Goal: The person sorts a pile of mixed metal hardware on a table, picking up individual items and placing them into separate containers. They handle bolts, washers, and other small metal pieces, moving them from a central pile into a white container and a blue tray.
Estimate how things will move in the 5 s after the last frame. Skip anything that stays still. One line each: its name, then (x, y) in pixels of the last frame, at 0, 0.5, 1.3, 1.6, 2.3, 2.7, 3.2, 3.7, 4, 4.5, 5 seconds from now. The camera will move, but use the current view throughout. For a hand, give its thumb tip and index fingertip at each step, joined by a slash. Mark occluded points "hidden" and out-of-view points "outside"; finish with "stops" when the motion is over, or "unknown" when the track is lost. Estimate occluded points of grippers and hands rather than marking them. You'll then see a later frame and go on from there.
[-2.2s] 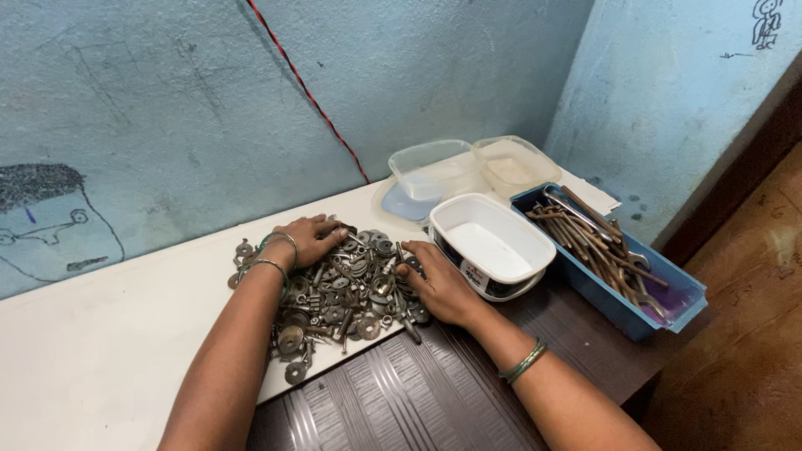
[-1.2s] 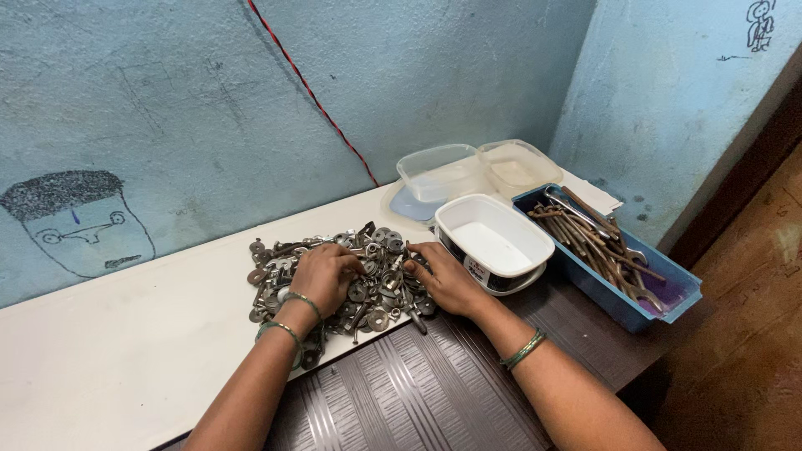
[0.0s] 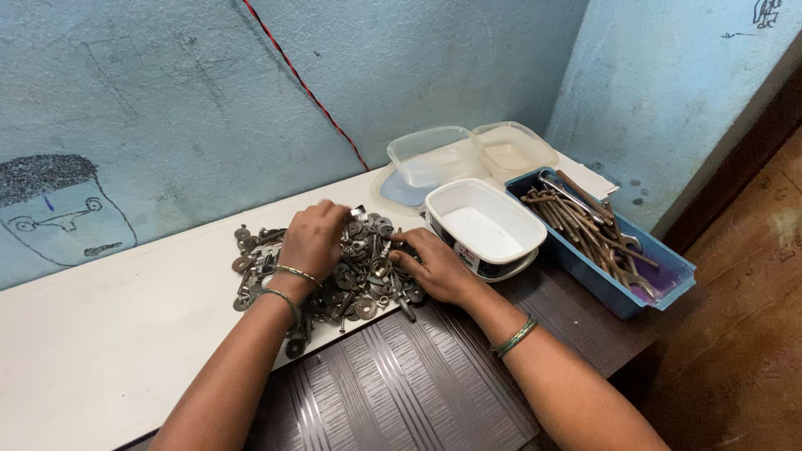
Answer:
rusty open-end wrench: hidden (385, 223) (622, 246) stops
thick dark bolt: (406, 308) (406, 308) (406, 308) (406, 308) (406, 308) (406, 287) (410, 260) (405, 271) (447, 216) hidden hidden
short rusty bolt: hidden hidden hidden hidden hidden hidden hidden (343, 242) (355, 235) (395, 254) (468, 221)
left hand: (343, 223)/(348, 214) (387, 226)/(368, 219) (404, 271)/(376, 237) (401, 271)/(375, 237) (359, 250)/(333, 229) (350, 242)/(337, 226) (352, 308)/(347, 294) (360, 238)/(360, 239) (362, 239)/(359, 230) (388, 258)/(392, 230) (333, 257)/(344, 252)
right hand: (393, 256)/(393, 237) (413, 240)/(400, 214) (538, 191)/(528, 178) (424, 235)/(417, 228) (395, 277)/(401, 266) (399, 301)/(402, 289) (406, 267)/(408, 254) (401, 281)/(401, 264) (441, 225)/(443, 210) (407, 260)/(408, 246) (471, 223)/(477, 220)

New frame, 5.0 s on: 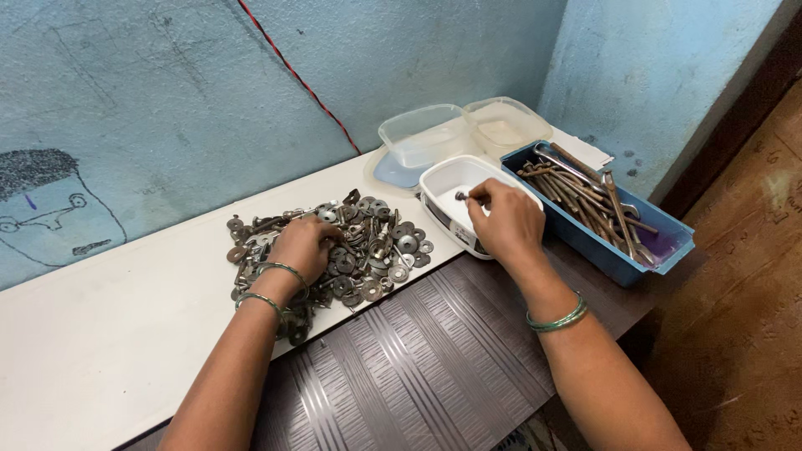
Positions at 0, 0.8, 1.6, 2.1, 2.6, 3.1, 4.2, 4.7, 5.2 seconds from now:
long rusty bolt: (262, 332) (262, 332) (262, 332) (262, 332) (262, 332) (262, 332) (262, 322) (377, 229) (555, 140)
short rusty bolt: (466, 197) (465, 223) stops
rusty hex bolt: hidden (373, 227) (451, 185) (465, 207) (479, 229) stops
slim rusty bolt: hidden hidden hidden hidden (364, 234) (455, 168) hidden hidden hidden
left hand: (329, 242)/(340, 237) (362, 232)/(365, 219) (321, 283)/(325, 275) (323, 267)/(321, 250) (352, 214)/(349, 204) (266, 251)/(259, 239) (272, 271)/(260, 277) (360, 214)/(358, 209) (404, 264)/(382, 221)
right hand: (468, 200)/(474, 197) (382, 249)/(386, 229) (466, 187)/(477, 194) (430, 206)/(440, 207) (380, 255)/(382, 215) (462, 189)/(463, 179) (409, 226)/(413, 225) (389, 247)/(378, 226) (562, 157)/(568, 149)

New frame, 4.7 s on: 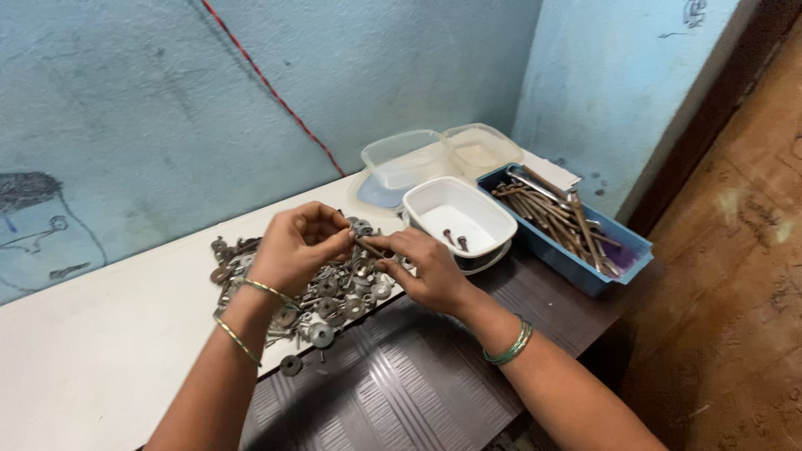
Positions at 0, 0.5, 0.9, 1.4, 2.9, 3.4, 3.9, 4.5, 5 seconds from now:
long rusty bolt: (367, 247) (533, 162) hidden hidden hidden hidden hidden hidden hidden
small steel bolt: hidden hidden hidden hidden (305, 265) (341, 251) (434, 223) hidden hidden
left hand: (351, 232)/(349, 227) (393, 281)/(372, 240) (388, 275)/(368, 240) (387, 275)/(368, 239) (305, 273)/(302, 263) (324, 252)/(324, 246) (313, 300)/(316, 289) (317, 294)/(312, 283) (300, 251)/(296, 246)
right hand: (379, 264)/(369, 243) (539, 178)/(544, 171) (450, 225)/(450, 215) (447, 256)/(440, 237) (371, 280)/(386, 275) (374, 270)/(374, 239) (430, 212)/(435, 207) (379, 264)/(380, 253) (433, 213)/(437, 210)

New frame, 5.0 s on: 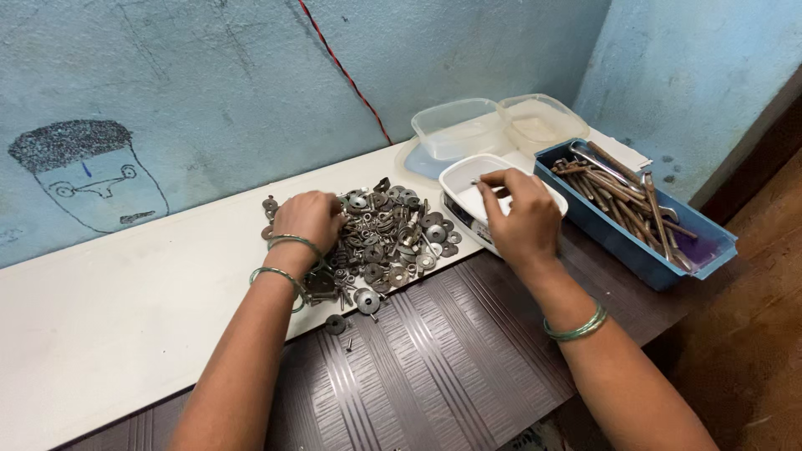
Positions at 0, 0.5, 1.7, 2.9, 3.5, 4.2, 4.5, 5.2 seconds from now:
small dark bolt: hidden hidden (423, 227) (482, 189) hidden hidden hidden hidden
slim dark bolt: hidden hidden hidden hidden (304, 213) (408, 217) (464, 186) hidden
left hand: (342, 217)/(339, 212) (347, 228)/(332, 226) (411, 230)/(412, 220) (313, 218)/(313, 210) (301, 217)/(310, 209) (396, 229)/(404, 210) (321, 197)/(326, 186) (268, 252)/(261, 248)
right hand: (481, 187)/(487, 185) (468, 248)/(480, 236) (428, 235)/(427, 215) (486, 194)/(473, 176) (468, 207)/(467, 196) (421, 238)/(417, 209) (477, 194)/(481, 187) (458, 207)/(460, 203)

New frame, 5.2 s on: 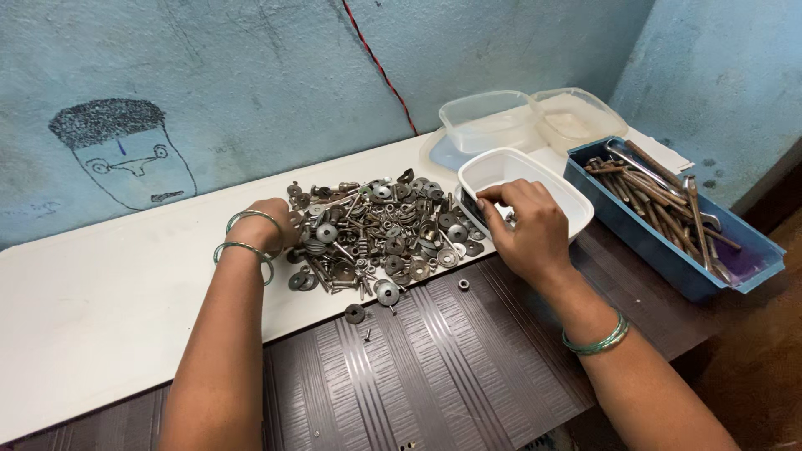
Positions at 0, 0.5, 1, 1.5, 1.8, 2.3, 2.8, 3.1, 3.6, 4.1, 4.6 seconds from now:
silver open-end wrench: hidden hidden (379, 212) (379, 212) (379, 212) (379, 212) (379, 212) (379, 212) (379, 212) (379, 196) (567, 139)
rusty U-bolt: hidden (289, 193) (364, 153) (543, 152) (619, 146) hidden hidden hidden hidden hidden hidden
left hand: (287, 237)/(281, 233) (294, 196)/(280, 192) (345, 145)/(340, 145) (484, 227)/(485, 217) (456, 210)/(452, 204) (405, 179)/(392, 172) (377, 271)/(349, 212) (371, 252)/(349, 215) (366, 251)/(348, 217) stops
right hand: (482, 202)/(485, 199) (468, 214)/(469, 209) (460, 216)/(461, 210) (523, 173)/(513, 158) (649, 156)/(642, 128) (565, 161)/(562, 154) (408, 270)/(411, 248) (391, 319)/(376, 299) (400, 237)/(401, 230) (396, 212)/(403, 206) (597, 149)/(600, 146)

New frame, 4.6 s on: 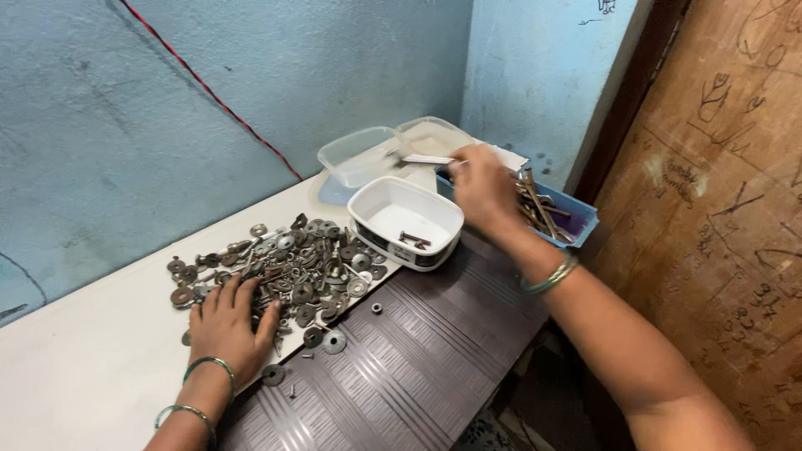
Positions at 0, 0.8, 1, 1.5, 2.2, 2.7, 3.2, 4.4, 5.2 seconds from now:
silver open-end wrench: (429, 159) (481, 172) stops
large silver washer: (333, 341) (333, 341) (333, 341) (326, 335) (316, 328) (303, 277) hidden hidden hidden
dark round washer: (273, 375) (273, 375) (273, 375) (273, 375) (273, 375) (273, 375) (273, 375) (282, 366) (305, 371)
right hand: (453, 163)/(455, 160) (375, 307)/(373, 288) (372, 305)/(368, 301) (319, 352)/(302, 321) (327, 345)/(321, 328) (308, 294)/(308, 283) (333, 357)/(329, 342) (294, 381)/(272, 373) (310, 298)/(306, 290)

